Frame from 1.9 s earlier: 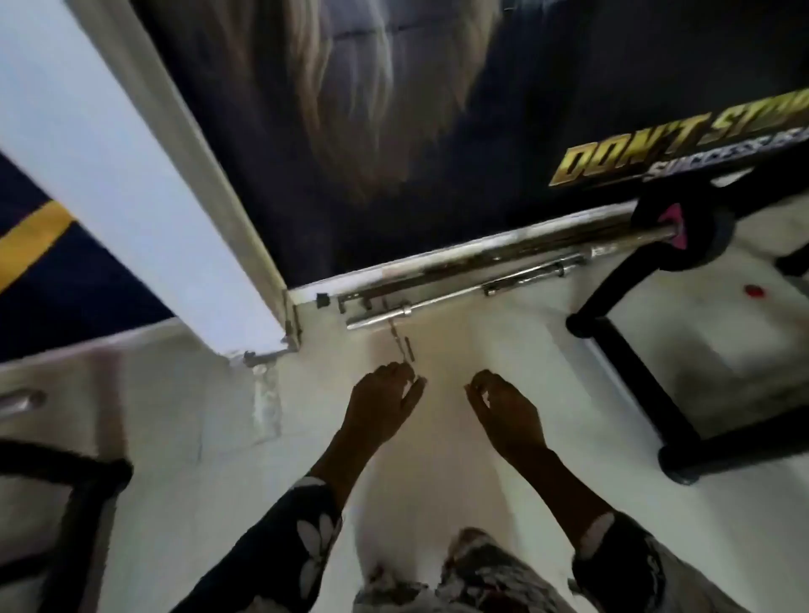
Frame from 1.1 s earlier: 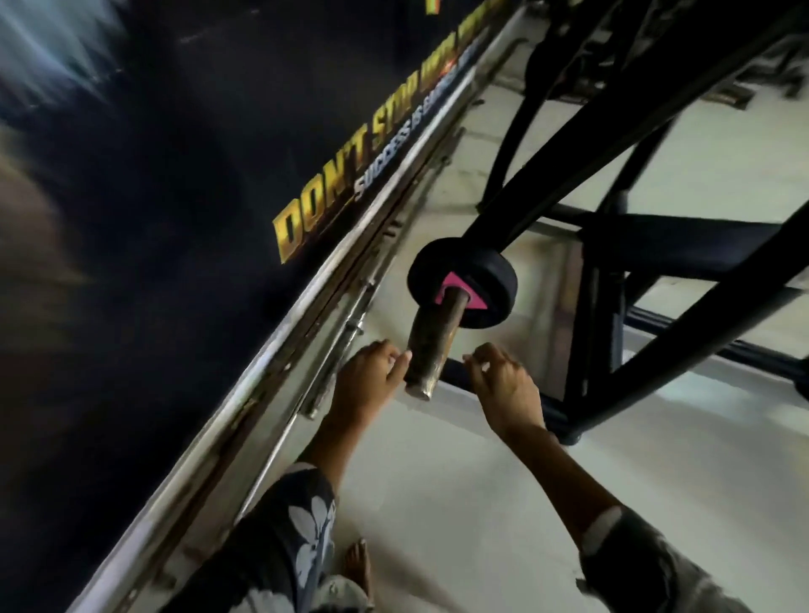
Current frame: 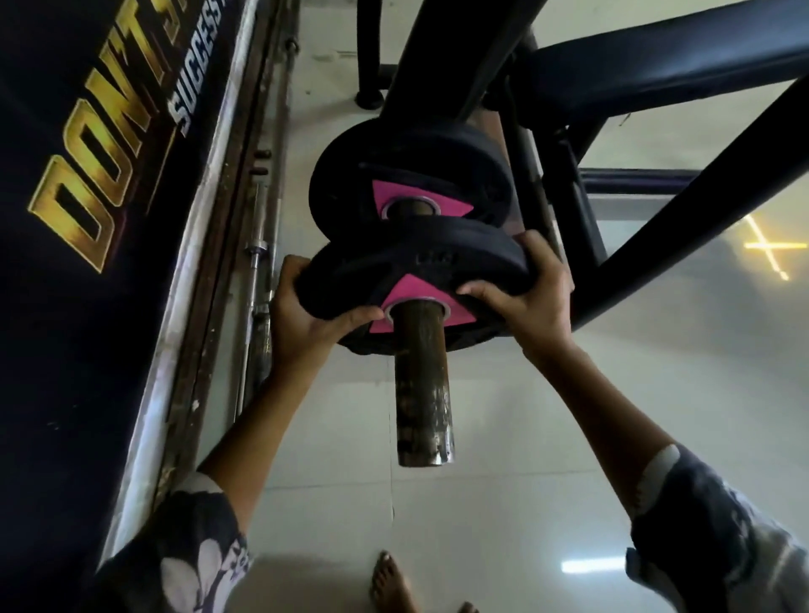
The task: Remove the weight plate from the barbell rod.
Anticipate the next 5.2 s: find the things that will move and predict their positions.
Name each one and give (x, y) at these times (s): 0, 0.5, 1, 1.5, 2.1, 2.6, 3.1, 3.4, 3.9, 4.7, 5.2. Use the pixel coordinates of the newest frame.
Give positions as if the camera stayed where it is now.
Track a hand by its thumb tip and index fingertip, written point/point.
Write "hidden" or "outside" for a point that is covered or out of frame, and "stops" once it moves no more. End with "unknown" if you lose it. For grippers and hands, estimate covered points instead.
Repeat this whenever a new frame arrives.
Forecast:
black weight plate with pink triangle: (415, 288) (434, 485) hidden hidden hidden hidden hidden hidden hidden hidden hidden
left hand: (380, 300)/(331, 259) (366, 500)/(347, 468) unknown
right hand: (454, 275)/(490, 245) (477, 485)/(520, 459) unknown

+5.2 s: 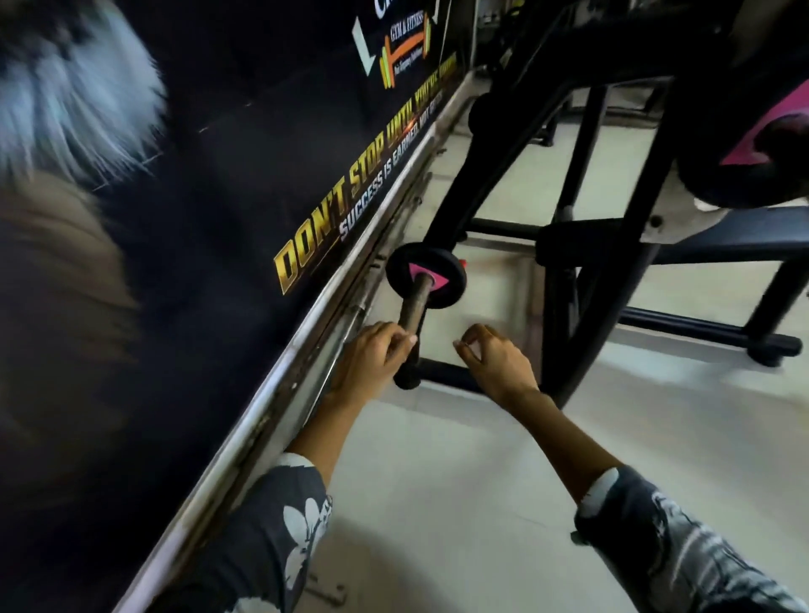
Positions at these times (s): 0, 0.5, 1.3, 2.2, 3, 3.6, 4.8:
black weight plate with pink triangle: (426, 276) (426, 276) (411, 315) (658, 445) outside outside outside
left hand: (411, 335)/(402, 340) (402, 270)/(386, 260) (398, 302)/(383, 302) (635, 398)/(587, 338) outside outside/(768, 76) outside/(808, 215)
right hand: (457, 336)/(465, 339) (438, 262)/(459, 254) (426, 309)/(441, 316) (764, 437)/(770, 437) outside outside outside

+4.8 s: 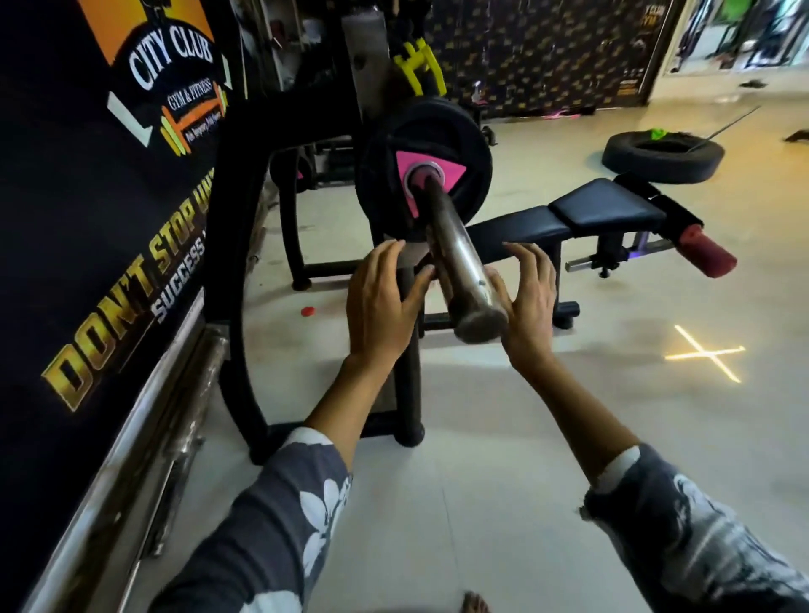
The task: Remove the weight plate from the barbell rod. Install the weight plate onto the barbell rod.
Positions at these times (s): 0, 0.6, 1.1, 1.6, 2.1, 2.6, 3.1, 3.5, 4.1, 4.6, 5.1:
left hand: (429, 267)/(403, 245) (751, 553)/(706, 525) outside outside outside outside outside (797, 146)/(785, 149) (686, 124)/(678, 128) (600, 115)/(592, 120) (531, 112)/(527, 117)
right hand: (485, 269)/(499, 249) (808, 570)/(803, 548) outside outside outside outside outside (808, 147)/(804, 152) (695, 119)/(693, 124) (606, 110)/(604, 116) (534, 106)/(534, 111)

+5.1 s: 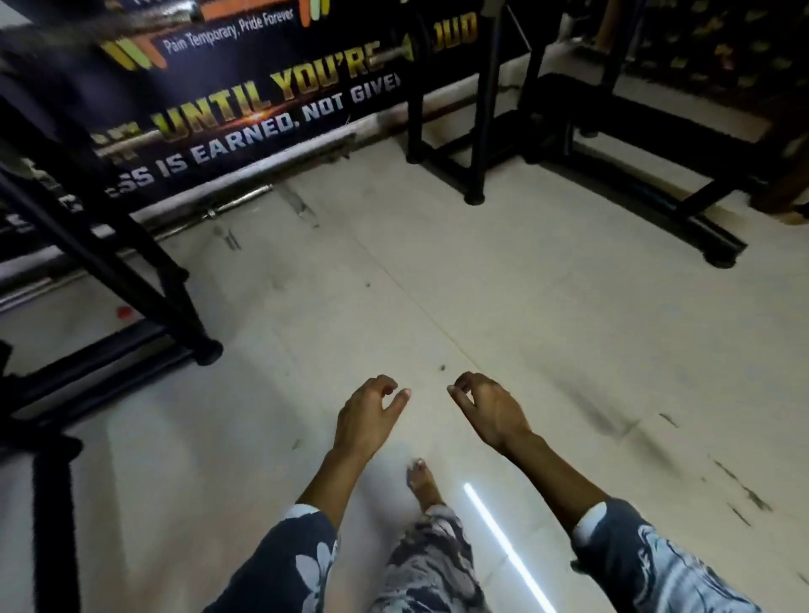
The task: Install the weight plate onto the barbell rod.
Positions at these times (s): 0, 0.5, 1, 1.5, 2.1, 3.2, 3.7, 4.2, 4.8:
black weight plate with pink triangle: hidden (90, 158) (90, 158) (90, 158) (90, 158) (92, 157) (104, 155) (132, 144) (196, 63)
left hand: (406, 392)/(395, 388) (363, 195)/(355, 200) (338, 109)/(331, 113) (272, 78)/(264, 82) (179, 78)/(175, 87) (89, 138)/(81, 151) (96, 135)/(87, 151) (125, 127)/(122, 136) (191, 39)/(190, 50)
right hand: (452, 384)/(458, 391) (391, 186)/(396, 198) (358, 102)/(362, 110) (286, 69)/(290, 76) (190, 68)/(193, 74) (88, 135)/(78, 136) (90, 126)/(87, 135) (120, 118)/(124, 130) (185, 35)/(182, 41)

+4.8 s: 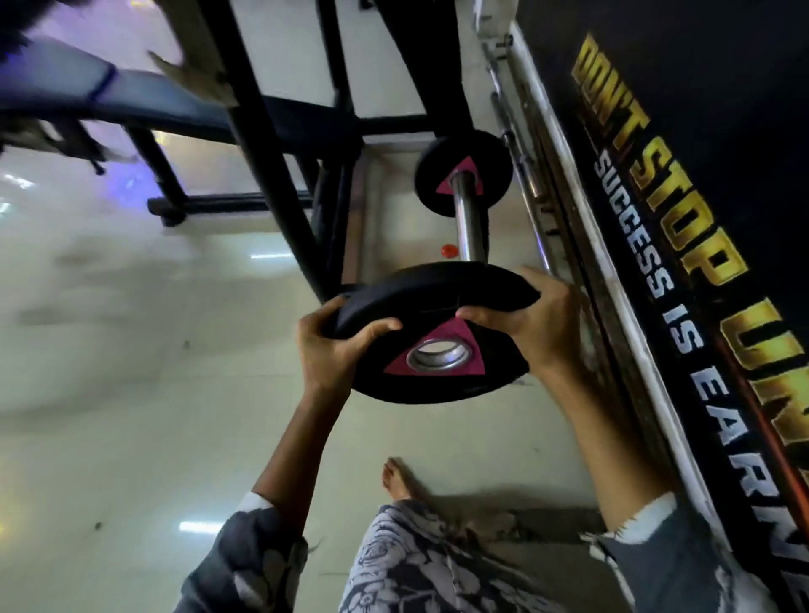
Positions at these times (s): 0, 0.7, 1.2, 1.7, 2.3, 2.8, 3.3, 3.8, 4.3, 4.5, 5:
black weight plate with pink triangle: (437, 336) outside outside outside outside outside outside stops
left hand: (402, 320)/(379, 310) outside outside outside outside outside outside outside (45, 419)/(63, 371) (268, 358)/(263, 329) (436, 212)/(423, 203)
right hand: (450, 310)/(510, 310) outside outside outside outside outside outside outside (122, 419)/(156, 395) (320, 365)/(350, 349) (492, 198)/(504, 196)

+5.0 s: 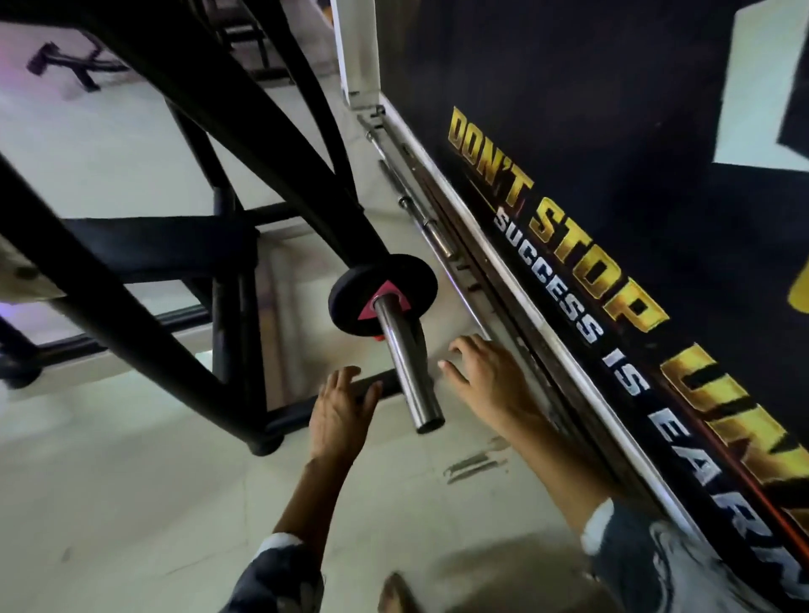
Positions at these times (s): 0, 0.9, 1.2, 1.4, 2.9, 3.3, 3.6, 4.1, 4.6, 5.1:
black weight plate with pink triangle: (383, 296) (392, 312) (428, 411) (459, 520) hidden hidden outside outside outside outside
left hand: (377, 385)/(358, 371) (376, 315)/(356, 310) (410, 415)/(383, 410) (437, 530)/(411, 510) unknown
right hand: (440, 359)/(451, 347) (411, 301)/(428, 301) (453, 398)/(471, 391) (490, 500)/(514, 497) unknown

